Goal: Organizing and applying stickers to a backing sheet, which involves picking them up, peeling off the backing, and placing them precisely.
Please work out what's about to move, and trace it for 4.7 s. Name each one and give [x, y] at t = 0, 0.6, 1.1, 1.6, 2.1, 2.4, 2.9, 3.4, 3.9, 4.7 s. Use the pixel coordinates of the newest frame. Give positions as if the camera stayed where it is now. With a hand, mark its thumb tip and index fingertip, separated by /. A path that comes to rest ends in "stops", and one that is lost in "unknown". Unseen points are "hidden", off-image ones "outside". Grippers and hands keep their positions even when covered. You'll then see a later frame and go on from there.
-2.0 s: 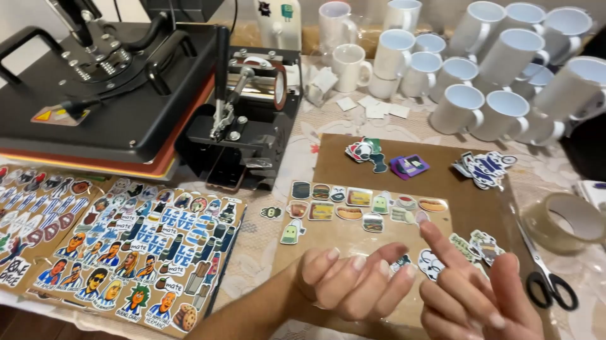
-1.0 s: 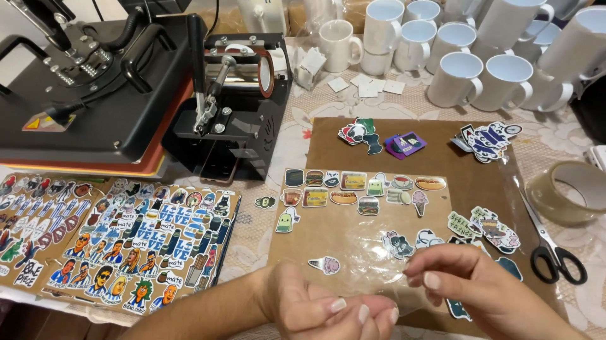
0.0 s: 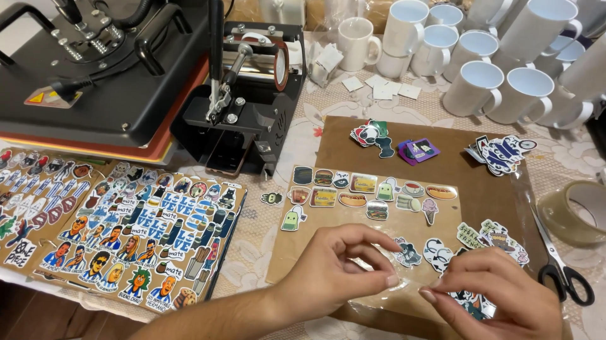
black-handled scissors: [555, 262] [555, 262] [555, 262] [555, 262] [555, 262] [555, 262] [568, 262] [530, 270] [451, 285] [445, 273]
strip of clear tape: [409, 286] [415, 288] [413, 296] [411, 291] [417, 272] [422, 278] [427, 286] [434, 285] [433, 273] [415, 223]
left hand: [397, 280]/[399, 251] [397, 286]/[400, 273] [381, 320]/[388, 259] [405, 306]/[407, 268] [404, 274]/[406, 267] [411, 279]/[411, 271] [417, 288]/[413, 279] [423, 290]/[419, 276] [423, 281]/[420, 267] [414, 245]/[409, 227]
right hand: [423, 291]/[436, 284] [451, 302]/[443, 297] [435, 304]/[447, 294] [425, 303]/[435, 296] [504, 266]/[545, 218] [551, 300]/[558, 276] [564, 292]/[572, 263] outside/[499, 333] [407, 333]/[408, 298] [461, 296]/[443, 270]

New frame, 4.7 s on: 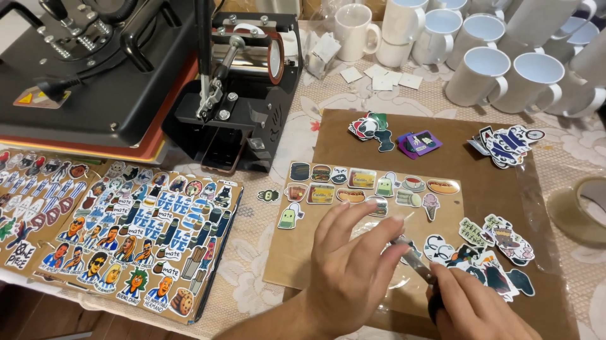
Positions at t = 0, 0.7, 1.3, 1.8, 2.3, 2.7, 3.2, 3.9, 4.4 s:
black-handled scissors: [426, 276] [546, 259] [541, 259] [541, 259] [541, 259] [541, 259] [541, 259] [541, 259] hidden
pink ice cream cone sticker: [318, 259] [318, 259] [338, 277] [357, 295] [375, 307] [374, 301] [377, 307] [417, 232] [432, 203]
strip of clear tape: [405, 219] [325, 232] [316, 261] hidden hidden hidden hidden hidden hidden
left hand: [404, 241]/[398, 223] [321, 237]/[313, 208] [312, 260]/[309, 235] [336, 331]/[349, 307] [377, 327]/[377, 319] [359, 326]/[378, 314] [358, 328]/[374, 311] [408, 309]/[378, 230] [419, 227]/[433, 193]
right hand: [456, 291]/[438, 265] [551, 288]/[561, 265] [333, 274]/[339, 266] [403, 330]/[382, 309] outside/[390, 322] [396, 336]/[387, 318] outside/[387, 325] [456, 276]/[449, 276] [447, 198]/[441, 180]

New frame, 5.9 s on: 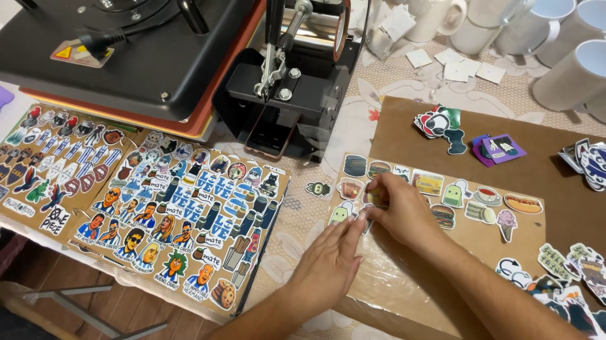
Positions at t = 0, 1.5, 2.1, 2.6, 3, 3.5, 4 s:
black-handled scissors: hidden outside outside outside [531, 339] outside outside
left hand: [363, 260]/[364, 218] [481, 297]/[482, 283] [507, 310]/[511, 302] [519, 320]/[525, 299] [498, 289]/[510, 271] [451, 273]/[457, 235] [427, 249]/[424, 215]
right hand: [369, 211]/[371, 193] outside outside outside outside/[519, 328] outside outside

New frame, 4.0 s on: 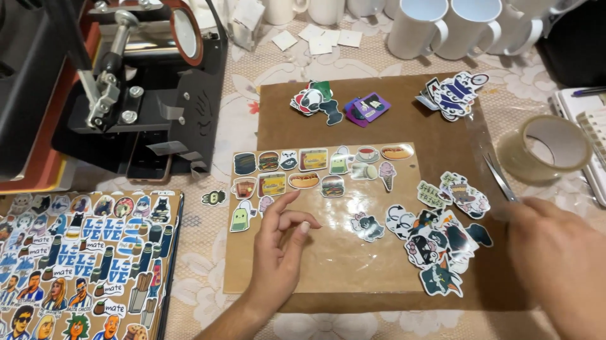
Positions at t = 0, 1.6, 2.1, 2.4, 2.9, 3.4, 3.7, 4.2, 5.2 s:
black-handled scissors: [507, 191] hidden hidden hidden hidden [510, 205] stops
Hello Kitty sticker: [359, 223] [359, 223] [359, 223] [359, 223] [359, 223] [359, 223] [359, 223] [359, 223] [353, 202]
dark green cartoon character sticker: [369, 228] [210, 201] [214, 196] [242, 153] [243, 81] stops
left hand: [304, 225]/[298, 194] [306, 319]/[332, 297] [323, 304]/[341, 286] [318, 293]/[338, 280] [279, 255]/[277, 260] [315, 262]/[289, 239] [342, 299]/[323, 302] [340, 299]/[310, 298] [356, 218]/[354, 161]
right hand: [522, 226]/[498, 214] [224, 194]/[223, 187] [224, 200]/[224, 190] [247, 158]/[249, 148] [249, 84]/[253, 66] [363, 277]/[358, 261] [353, 299]/[353, 282] [347, 297]/[345, 288] [444, 180]/[442, 163]

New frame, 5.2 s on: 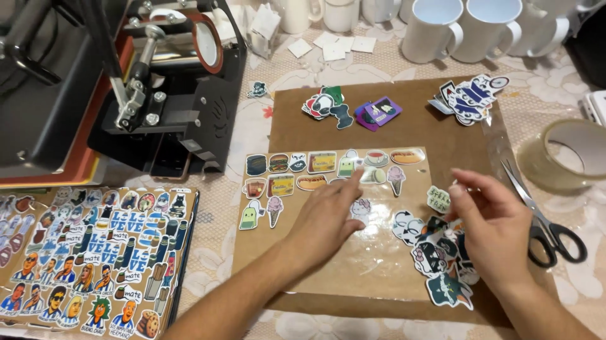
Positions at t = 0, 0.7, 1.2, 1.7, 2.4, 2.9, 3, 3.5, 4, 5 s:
Hello Kitty sticker: [361, 211] [391, 279] [393, 277] [394, 277] [321, 225] [290, 209] [289, 209] [284, 212] [290, 209] [290, 209]
left hand: [363, 227]/[361, 169] [372, 303]/[374, 292] [375, 307]/[377, 296] [400, 330]/[386, 286] [287, 239]/[261, 224] [290, 237]/[262, 187] [291, 237]/[268, 190] [287, 237]/[277, 196] [305, 274]/[287, 220] [374, 269]/[387, 238]
right hand: [454, 190]/[453, 172] [399, 294]/[413, 274] [397, 295]/[404, 282] [411, 289]/[406, 273] [333, 219]/[332, 205] [301, 199]/[308, 188] [301, 199]/[309, 189] [303, 197]/[314, 188] [451, 232]/[467, 212] [399, 243]/[397, 241]

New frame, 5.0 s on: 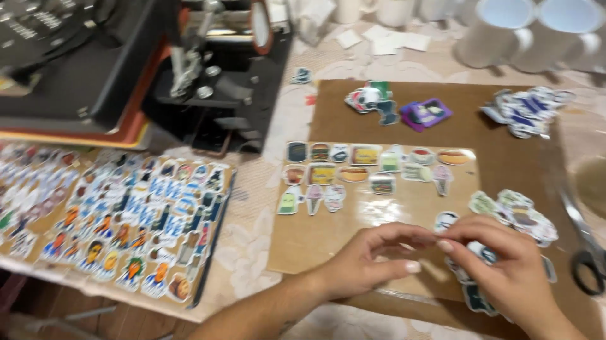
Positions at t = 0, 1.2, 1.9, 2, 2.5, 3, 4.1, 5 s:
black-handled scissors: [584, 246] [584, 246] [584, 246] [594, 237] hidden [452, 287] [493, 254] [585, 216]
strip of clear tape: [436, 242] [415, 257] [398, 230] [399, 230] [415, 244] [427, 250] [412, 241] [432, 266]
left hand: [417, 267]/[432, 239] [410, 251]/[410, 247] [394, 229]/[398, 223] [393, 230]/[398, 224] [409, 244]/[411, 235] [422, 250]/[422, 241] [406, 246]/[397, 236] [420, 268]/[429, 251]
right hand: [443, 246]/[440, 243] [427, 259]/[425, 257] [593, 275]/[598, 222] [594, 267]/[595, 228] [512, 289]/[532, 235] [416, 297]/[429, 294] [465, 247]/[477, 237] [441, 233]/[454, 221]

